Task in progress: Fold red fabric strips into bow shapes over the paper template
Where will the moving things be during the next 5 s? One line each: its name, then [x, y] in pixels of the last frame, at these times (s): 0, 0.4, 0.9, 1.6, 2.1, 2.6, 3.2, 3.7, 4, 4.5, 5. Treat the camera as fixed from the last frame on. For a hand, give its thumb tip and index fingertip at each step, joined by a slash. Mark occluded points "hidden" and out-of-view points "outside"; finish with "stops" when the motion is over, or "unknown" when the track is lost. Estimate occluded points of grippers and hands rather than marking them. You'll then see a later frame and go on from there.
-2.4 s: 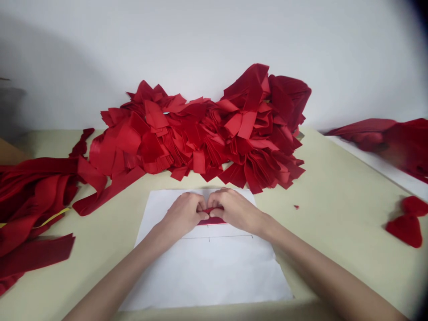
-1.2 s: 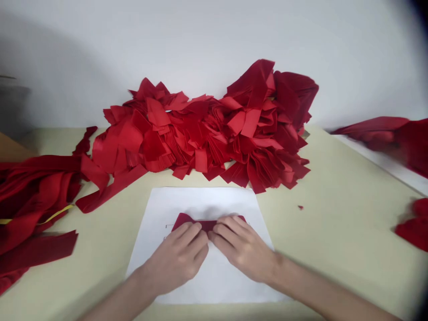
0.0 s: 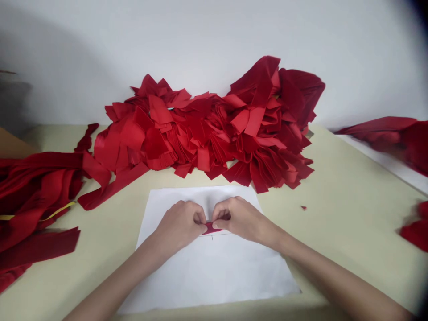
folded red velvet ribbon strip: [210, 227] [210, 227] [211, 229] [212, 226] [210, 227] [213, 240] [211, 238] [169, 250] [169, 251] [167, 252] [213, 229]
left hand: [200, 225]/[203, 232] [197, 225]/[204, 232] [201, 220]/[205, 232] [202, 234]/[208, 240] [207, 228]/[206, 242] [205, 232]/[198, 247] [206, 234]/[205, 244] [202, 252]/[204, 254] [199, 258]/[205, 257] [197, 248]/[207, 254] [201, 232]/[207, 239]
right hand: [218, 223]/[216, 227] [221, 223]/[219, 228] [220, 222]/[217, 228] [224, 230]/[217, 232] [220, 229]/[222, 233] [216, 235]/[213, 238] [218, 233]/[218, 237] [223, 240]/[225, 244] [225, 247]/[224, 245] [226, 248]/[221, 244] [238, 207]/[228, 201]

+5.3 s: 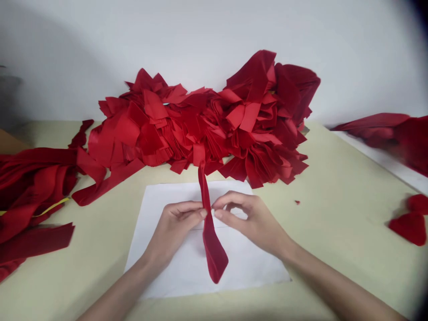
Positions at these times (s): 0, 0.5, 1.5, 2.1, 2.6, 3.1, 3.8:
folded red velvet ribbon strip: [208, 214] [209, 216] [211, 224] [198, 205] [197, 207] [211, 223] [214, 234]
left hand: [207, 210]/[214, 209] [208, 217]/[211, 225] [212, 226]/[213, 232] [195, 200]/[197, 208] [196, 201]/[203, 203] [209, 217]/[204, 213] [215, 230]/[206, 225]
right hand: [218, 205]/[217, 206] [210, 213]/[212, 216] [211, 221]/[217, 224] [210, 221]/[210, 224] [215, 211]/[209, 216] [217, 211]/[210, 215] [228, 195]/[227, 206]

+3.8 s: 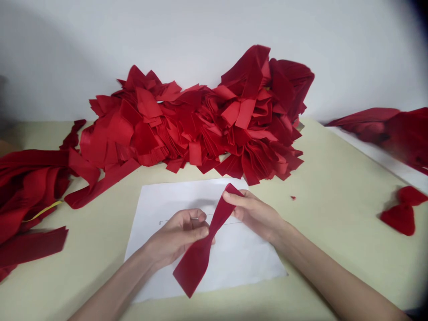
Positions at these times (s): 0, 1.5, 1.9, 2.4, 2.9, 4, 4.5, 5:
folded red velvet ribbon strip: [211, 232] [213, 241] [211, 242] [209, 233] [205, 217] [206, 218] [208, 218] [209, 221]
left hand: [212, 228]/[203, 223] [215, 238]/[198, 234] [212, 241]/[197, 232] [209, 229]/[194, 223] [201, 212]/[185, 218] [201, 216]/[188, 215] [207, 223]/[202, 218] [209, 221]/[211, 219]
right hand: [224, 193]/[223, 203] [221, 212]/[222, 205] [235, 194]/[228, 179] [236, 183]/[234, 179] [207, 216]/[208, 215] [209, 219]/[205, 222] [213, 219]/[212, 223] [212, 218]/[212, 224]

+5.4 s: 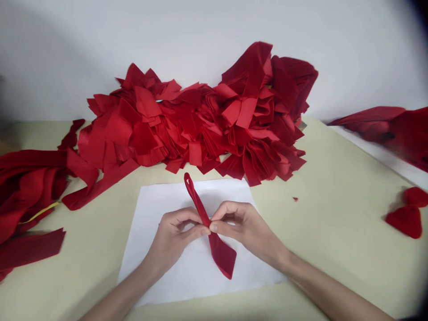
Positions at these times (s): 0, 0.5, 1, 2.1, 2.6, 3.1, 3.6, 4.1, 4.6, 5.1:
folded red velvet ribbon strip: [210, 228] [211, 231] [212, 241] [209, 264] [210, 256] [209, 222] [210, 222] [202, 213] [193, 206] [197, 208]
left hand: [211, 228]/[209, 229] [211, 223]/[214, 229] [215, 233]/[213, 245] [202, 271]/[198, 273] [207, 263]/[205, 265] [208, 218]/[210, 219] [209, 223]/[206, 225] [200, 209]/[205, 206] [192, 203]/[196, 203] [196, 206]/[202, 203]
right hand: [209, 226]/[212, 226] [218, 212]/[219, 222] [213, 219]/[209, 223] [226, 216]/[225, 211] [226, 210]/[226, 205] [213, 219]/[210, 218] [215, 226]/[209, 225] [214, 221]/[207, 208] [207, 224]/[212, 232] [210, 221]/[203, 221]

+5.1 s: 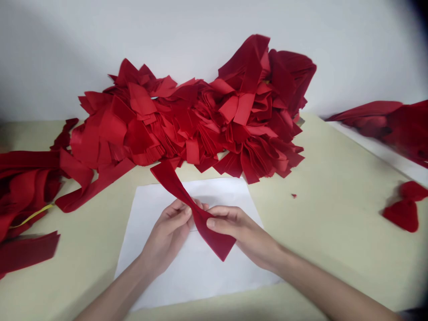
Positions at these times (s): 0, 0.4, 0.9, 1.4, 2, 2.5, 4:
folded red velvet ribbon strip: [195, 208] [194, 208] [197, 209] [190, 203] [196, 207] [194, 205] [210, 222]
left hand: [193, 205]/[199, 202] [192, 206]/[198, 203] [194, 206]/[201, 205] [188, 200]/[194, 199] [196, 204]/[196, 212] [193, 203]/[195, 206] [208, 222]/[212, 217]
right hand: [208, 221]/[200, 221] [209, 217]/[201, 221] [206, 219]/[202, 220] [210, 219]/[210, 205] [203, 231]/[208, 216] [214, 221]/[210, 214] [210, 227]/[210, 221]

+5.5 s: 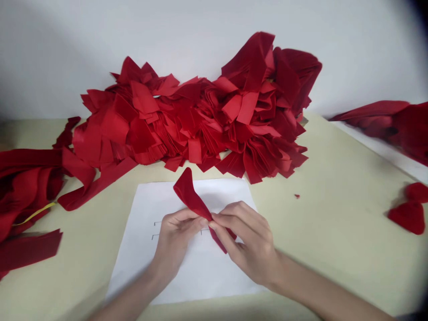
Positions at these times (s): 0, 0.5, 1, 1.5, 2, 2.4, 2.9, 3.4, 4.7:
folded red velvet ribbon strip: [210, 218] [200, 218] [212, 247] [214, 252] [211, 243] [210, 251] [204, 233] [192, 218] [191, 200]
left hand: [209, 218]/[212, 212] [198, 211]/[203, 219] [214, 245]/[215, 257] [212, 254]/[215, 262] [209, 246]/[211, 256] [206, 253]/[208, 261] [203, 233]/[208, 237] [191, 215]/[195, 224] [189, 198]/[193, 198]
right hand: [217, 225]/[212, 219] [221, 203]/[215, 206] [217, 218]/[214, 220] [225, 205]/[219, 200] [227, 195]/[225, 195] [227, 197]/[225, 204] [231, 184]/[220, 186] [218, 203]/[213, 205] [214, 212]/[216, 215]

